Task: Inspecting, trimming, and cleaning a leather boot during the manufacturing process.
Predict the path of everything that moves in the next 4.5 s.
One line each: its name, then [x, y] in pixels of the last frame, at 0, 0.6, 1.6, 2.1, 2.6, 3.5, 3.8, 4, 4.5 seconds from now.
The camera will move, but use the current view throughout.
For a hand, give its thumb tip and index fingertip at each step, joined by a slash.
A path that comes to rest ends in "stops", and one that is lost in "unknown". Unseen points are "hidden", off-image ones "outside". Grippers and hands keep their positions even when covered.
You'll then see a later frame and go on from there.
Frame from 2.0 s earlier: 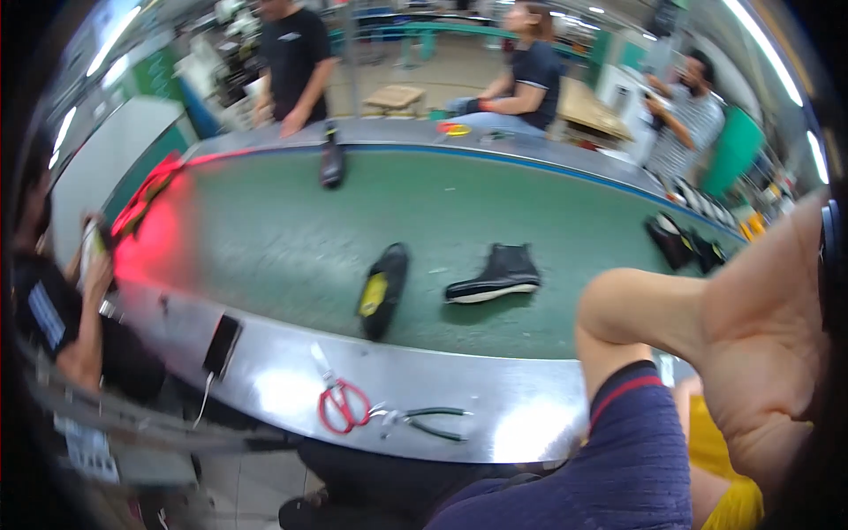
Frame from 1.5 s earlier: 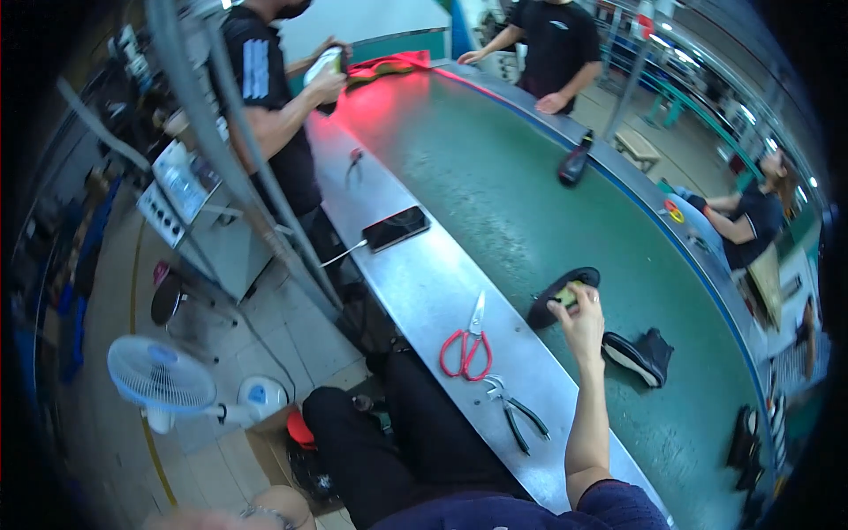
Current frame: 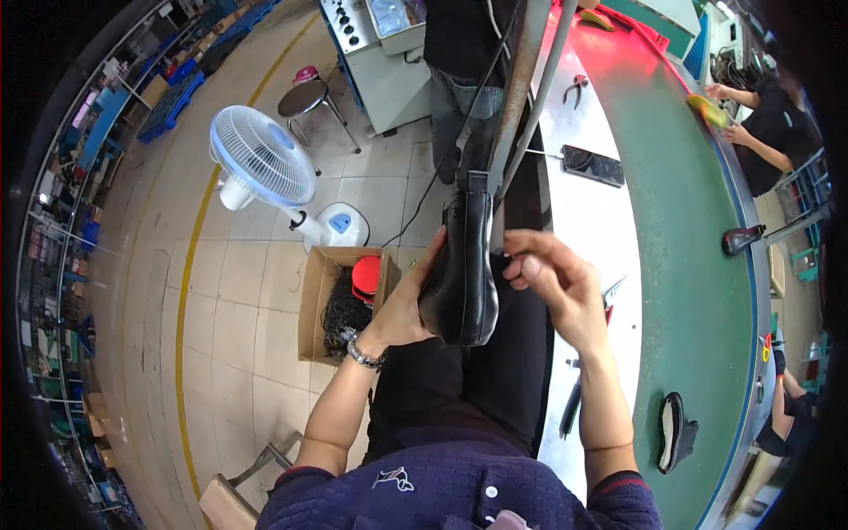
black leather shoe with white insole: [464, 269] [428, 338] [475, 346] [477, 344] [479, 341] stops
green-handled lasting pliers: [575, 395] [585, 380] [508, 315] [505, 308] [513, 304] [494, 268] [497, 288] [571, 279] [590, 256]
short black string: hidden [411, 319] [480, 313] [481, 318] [482, 315] [478, 315] [480, 316] [477, 307] [474, 307]
left hand: [463, 324]/[435, 226] [417, 330]/[427, 325] [484, 277]/[485, 260] [482, 284]/[488, 266] [485, 279]/[489, 266] [478, 283]/[482, 266] [480, 290]/[486, 262] [474, 276]/[481, 255] [481, 268]/[487, 257]
right hand: [524, 262]/[510, 241] [569, 397]/[601, 375] [512, 333]/[518, 305] [504, 340]/[515, 294] [522, 348]/[524, 296] [512, 318]/[512, 256] [508, 332]/[512, 270] [562, 303]/[588, 269] [570, 276]/[602, 260]

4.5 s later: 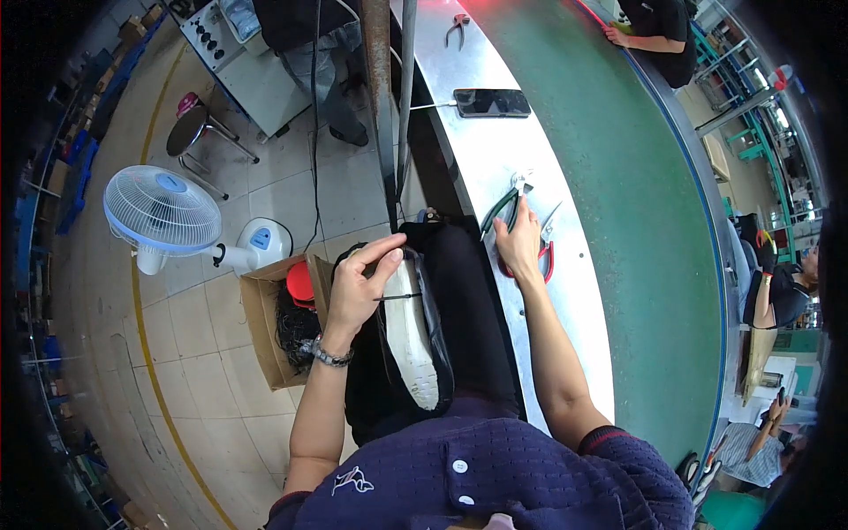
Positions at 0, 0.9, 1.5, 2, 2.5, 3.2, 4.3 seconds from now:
black leather shoe with white insole: [412, 329] [410, 328] [414, 328] [419, 331] [411, 327] [411, 327] [440, 316]
green-handled lasting pliers: [511, 200] [501, 207] [501, 207] [501, 207] [501, 207] [508, 267] [512, 225]
red-handled scissors: [543, 246] [472, 386] [453, 370] [556, 335] [545, 315] stops
left hand: [395, 255]/[399, 240] [397, 326]/[380, 303] [404, 330]/[375, 302] [419, 298]/[415, 287] [361, 327]/[360, 323] [380, 280]/[359, 258] [481, 310]/[483, 284]
right hand: [498, 223]/[527, 197] [495, 426]/[469, 400] [447, 377]/[465, 401] [547, 352]/[553, 352] [520, 236]/[544, 220] [506, 277]/[506, 240] [504, 246]/[514, 198]

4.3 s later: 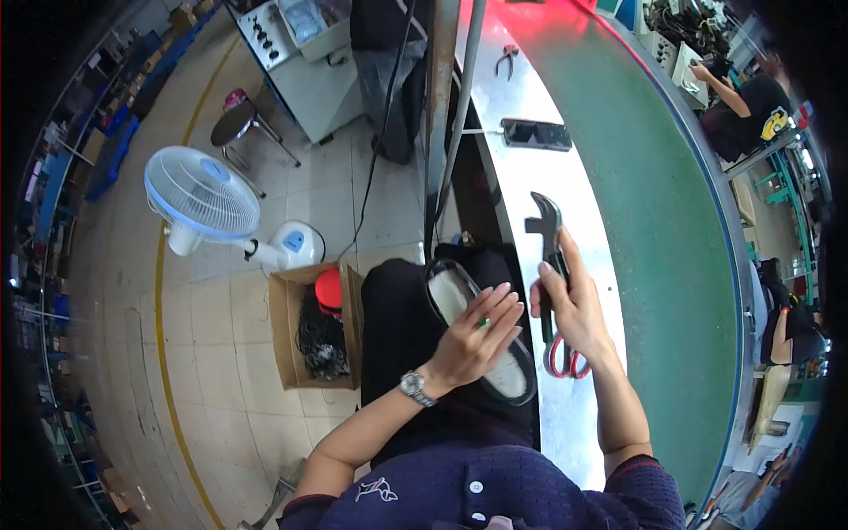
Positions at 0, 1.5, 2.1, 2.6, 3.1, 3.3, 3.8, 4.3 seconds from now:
black leather shoe with white insole: [478, 330] [521, 280] [516, 277] [514, 272] [515, 266] [523, 266] [538, 260] [532, 272]
green-handled lasting pliers: [551, 254] [544, 299] [575, 247] [557, 265] [584, 333] [597, 373] stops
left hand: [513, 332]/[519, 307] [509, 310]/[515, 254] [516, 304]/[521, 264] [507, 299]/[509, 259] [494, 281]/[500, 245] [501, 282]/[501, 245] [506, 282]/[501, 240] [513, 285]/[510, 245]
right hand: [543, 272]/[555, 229] [545, 321]/[548, 282] [560, 280]/[568, 235] [554, 280]/[559, 237] [580, 328]/[581, 321] [593, 363]/[594, 360] [598, 369]/[598, 370] [598, 366]/[599, 368]

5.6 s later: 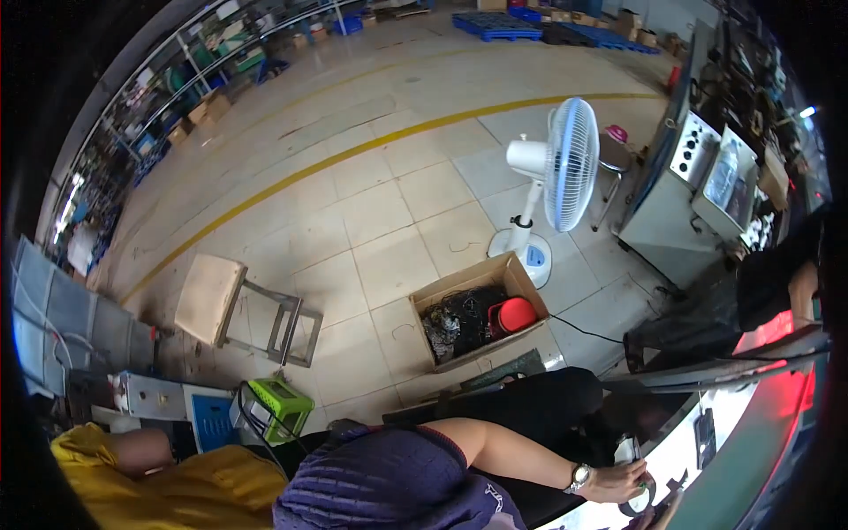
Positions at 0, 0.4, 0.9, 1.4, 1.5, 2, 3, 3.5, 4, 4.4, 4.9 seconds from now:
black leather shoe with white insole: [628, 466] [635, 472] [634, 486] [621, 478] [621, 473] [624, 471] [630, 465] [631, 465] [634, 461] [645, 469] hidden
green-handled lasting pliers: hidden [651, 493] [632, 516] [610, 519] [618, 518] [648, 494] [657, 477] [630, 472] [635, 446] hidden hidden
left hand: [628, 493]/[635, 483] [645, 472]/[647, 463] [645, 480]/[640, 473] [606, 472]/[636, 466] [605, 469]/[634, 464] [608, 468]/[630, 462] [610, 449]/[637, 440] [594, 449]/[630, 440] [602, 441]/[639, 419] [633, 470]/[660, 440] [589, 444]/[605, 432]
right hand: [649, 506]/[669, 489] [635, 515]/[651, 496] [624, 517]/[634, 501] [604, 520]/[624, 500] [612, 525]/[635, 502] [625, 501]/[662, 482] [634, 487]/[683, 471] [613, 485]/[661, 447] [601, 459]/[663, 437] [587, 519]/outside [585, 509]/[628, 524]

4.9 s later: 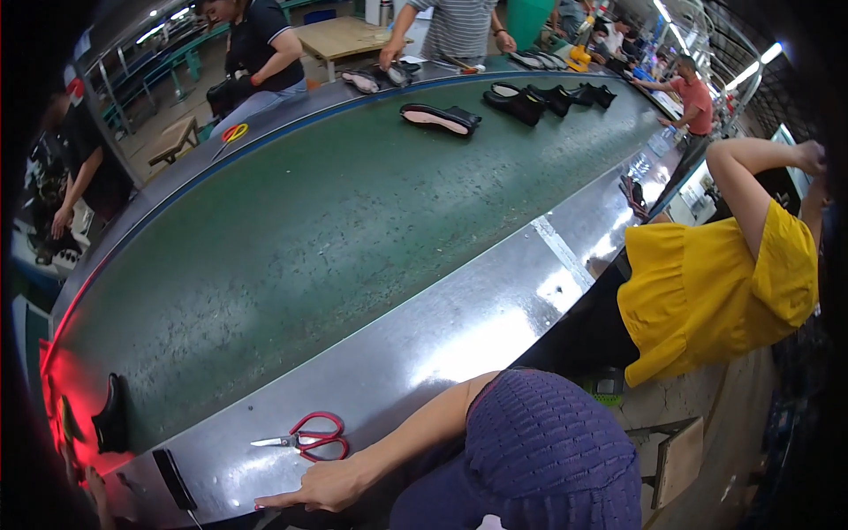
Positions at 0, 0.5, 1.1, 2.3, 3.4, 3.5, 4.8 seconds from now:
right hand: [315, 510]/[258, 498] outside outside outside outside outside outside

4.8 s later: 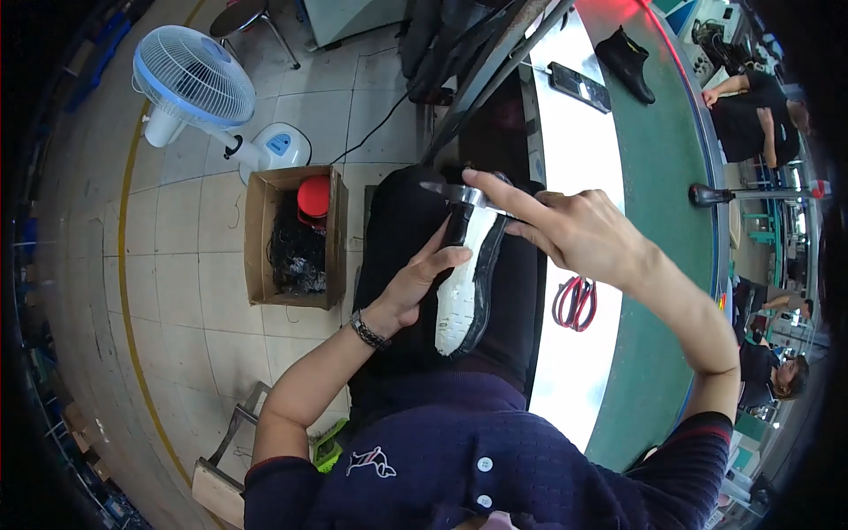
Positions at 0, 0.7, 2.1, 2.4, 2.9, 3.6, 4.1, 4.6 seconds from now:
green-handled lasting pliers: [485, 203] [482, 235] [486, 311] [477, 308] [474, 298] [467, 321] [455, 376] [470, 311]
left hand: [467, 252]/[463, 220] [467, 267]/[461, 230] [442, 276]/[445, 245] [454, 293]/[441, 244] [471, 316]/[447, 251] [467, 341]/[448, 256] [467, 345]/[450, 252] [465, 353]/[469, 308]
right hand: [521, 238]/[487, 178] [506, 268]/[478, 210] [518, 310]/[465, 303] [529, 318]/[471, 282] [493, 315]/[459, 265] [491, 339]/[438, 313] [479, 371]/[431, 355] [500, 333]/[453, 289]

